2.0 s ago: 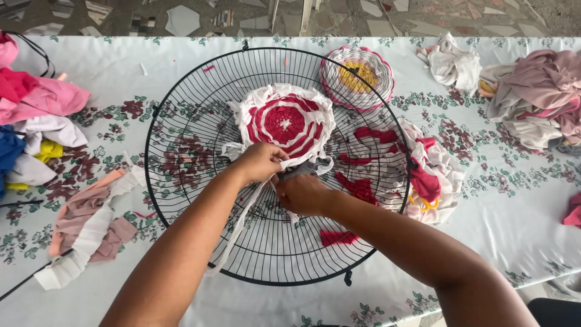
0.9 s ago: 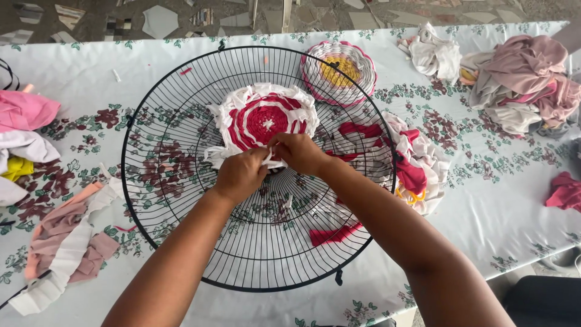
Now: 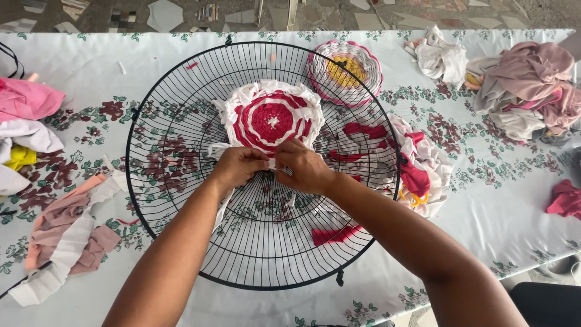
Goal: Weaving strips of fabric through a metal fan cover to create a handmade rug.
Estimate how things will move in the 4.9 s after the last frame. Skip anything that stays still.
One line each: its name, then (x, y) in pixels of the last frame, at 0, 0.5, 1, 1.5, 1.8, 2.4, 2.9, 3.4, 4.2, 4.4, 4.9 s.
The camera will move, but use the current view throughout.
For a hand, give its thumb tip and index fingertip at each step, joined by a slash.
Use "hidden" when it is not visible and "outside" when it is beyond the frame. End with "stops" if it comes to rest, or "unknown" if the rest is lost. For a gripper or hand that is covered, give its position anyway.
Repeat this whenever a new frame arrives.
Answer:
white fabric strip: (271, 164) (275, 168) (278, 165) (256, 192) (255, 192) (256, 192) (303, 182) (301, 179) (299, 180) (300, 179) (278, 163)
left hand: (266, 165)/(265, 159) (262, 173)/(260, 169) (260, 184)/(256, 183) (279, 169)/(281, 153) (274, 165)/(270, 162) (267, 166)/(269, 164) (269, 171)/(269, 169) (269, 167)/(270, 161) (269, 163)/(274, 155) (267, 163)/(269, 161) (262, 161)/(265, 161)
right hand: (274, 173)/(282, 170) (290, 166)/(297, 172) (291, 162)/(299, 168) (274, 167)/(275, 176) (278, 173)/(279, 173) (278, 162)/(282, 168) (313, 166)/(309, 174) (282, 157)/(268, 125) (274, 153)/(271, 152) (278, 161)/(268, 137) (273, 165)/(274, 159)

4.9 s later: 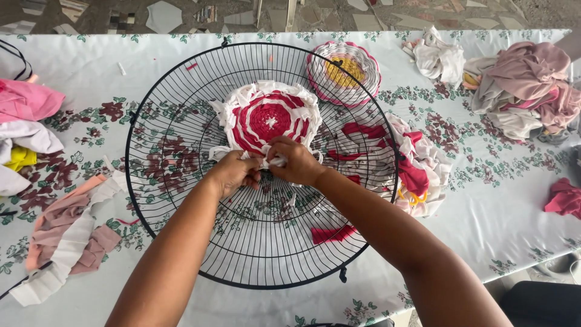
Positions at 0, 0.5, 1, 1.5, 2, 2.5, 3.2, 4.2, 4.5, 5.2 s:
white fabric strip: (275, 163) (270, 165) (284, 168) (274, 167) (296, 166) (301, 146) (274, 168) (295, 169) (306, 185) (301, 190)
left hand: (259, 161)/(262, 161) (261, 161)/(261, 163) (261, 160)/(261, 163) (261, 162)/(261, 163) (259, 162)/(259, 164) (259, 166)/(260, 166) (260, 167)/(262, 168) (263, 170)/(264, 167) (268, 173)/(268, 168) (264, 170)/(268, 168)
right hand: (270, 165)/(271, 159) (276, 166)/(285, 162) (292, 169)/(280, 161) (277, 172)/(287, 165) (323, 173)/(319, 173) (328, 121)/(325, 129) (279, 154)/(272, 158) (319, 165)/(312, 170) (298, 152)/(293, 149) (270, 162)/(266, 158)

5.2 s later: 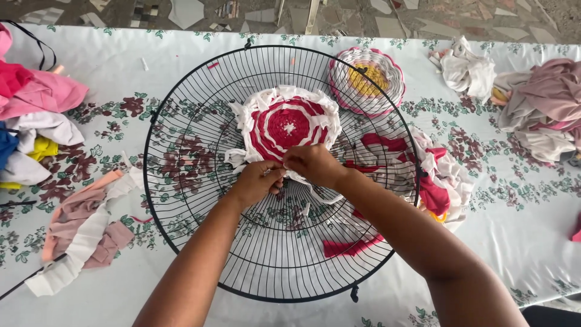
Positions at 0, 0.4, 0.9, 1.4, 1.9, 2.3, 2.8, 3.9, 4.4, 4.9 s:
red and white woven rug: (289, 128) (289, 128) (286, 128) (287, 128) (289, 129) (285, 127) (285, 126) (273, 117) stops
white fabric strip: (318, 195) (313, 198) (318, 196) (315, 195) (320, 198) (307, 178) (314, 177) (301, 182) hidden hidden
left hand: (281, 172)/(285, 171) (281, 171)/(284, 170) (280, 170)/(284, 170) (280, 169)/(284, 169) (283, 172)/(284, 168) (272, 175)/(270, 176) (276, 182)/(274, 162) (267, 160)/(271, 151) (279, 161)/(281, 158) (275, 156)/(273, 163)
right hand: (288, 165)/(284, 161) (295, 177)/(292, 175) (298, 180)/(294, 178) (296, 176)/(302, 173) (299, 181)/(305, 182) (327, 179)/(325, 181) (324, 172)/(331, 169) (313, 180)/(318, 175) (269, 216)/(277, 214) (295, 180)/(296, 178)

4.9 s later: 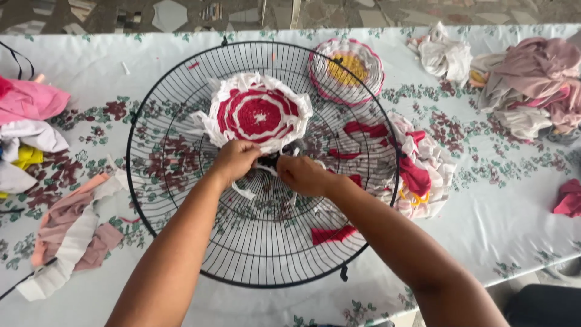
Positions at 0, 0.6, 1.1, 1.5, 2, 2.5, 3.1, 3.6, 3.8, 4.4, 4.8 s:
left hand: (262, 153)/(261, 161) (257, 168)/(261, 158) (253, 180)/(259, 177) (254, 185)/(259, 179) (255, 176)/(261, 151) (248, 170)/(254, 171) (249, 175)/(255, 167) (254, 177)/(257, 155) (279, 162)/(271, 159) (254, 166)/(257, 169) (263, 147)/(268, 141)
right hand: (282, 175)/(283, 173) (273, 153)/(272, 149) (278, 162)/(273, 155) (281, 150)/(277, 146) (272, 178)/(274, 158) (291, 192)/(284, 190) (277, 176)/(282, 170) (290, 154)/(286, 152) (287, 148)/(276, 147) (300, 182)/(297, 182) (283, 161)/(283, 147)

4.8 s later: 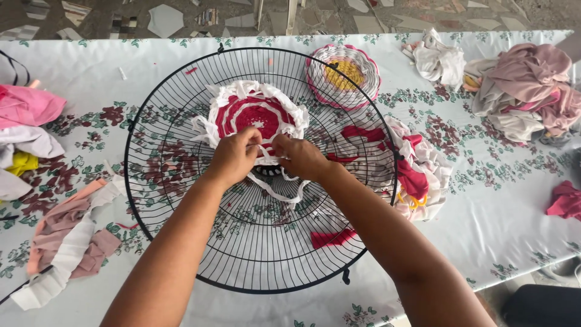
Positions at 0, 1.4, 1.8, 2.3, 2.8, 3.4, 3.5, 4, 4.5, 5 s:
left hand: (258, 149)/(263, 143) (254, 166)/(257, 162) (242, 172)/(247, 168) (240, 174)/(243, 169) (252, 172)/(250, 169) (266, 168)/(267, 166) (267, 168)/(268, 167) (268, 164)/(270, 159) (267, 176)/(266, 177) (272, 198)/(273, 199)
right hand: (279, 163)/(278, 149) (275, 171)/(275, 164) (275, 172)/(272, 169) (275, 174)/(272, 161) (273, 170)/(274, 168) (277, 165)/(282, 166) (280, 167)/(285, 167) (285, 164)/(285, 158) (279, 164)/(277, 162) (282, 157)/(278, 155)

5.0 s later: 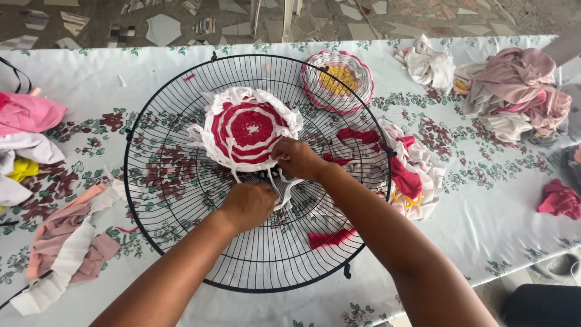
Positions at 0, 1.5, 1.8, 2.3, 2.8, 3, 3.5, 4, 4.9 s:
left hand: (268, 201)/(270, 201) (260, 174)/(256, 174) (253, 171)/(254, 173) (251, 158)/(244, 168) (256, 170)/(250, 174) (253, 168)/(250, 172) (248, 168)/(250, 172) (245, 167)/(246, 172) (234, 175)/(235, 172)
right hand: (278, 160)/(274, 158) (265, 156)/(260, 158) (263, 153)/(259, 147) (259, 170)/(262, 165) (271, 167)/(268, 168) (261, 172)/(261, 169) (289, 163)/(286, 168) (308, 140)/(304, 146) (257, 181)/(263, 174)

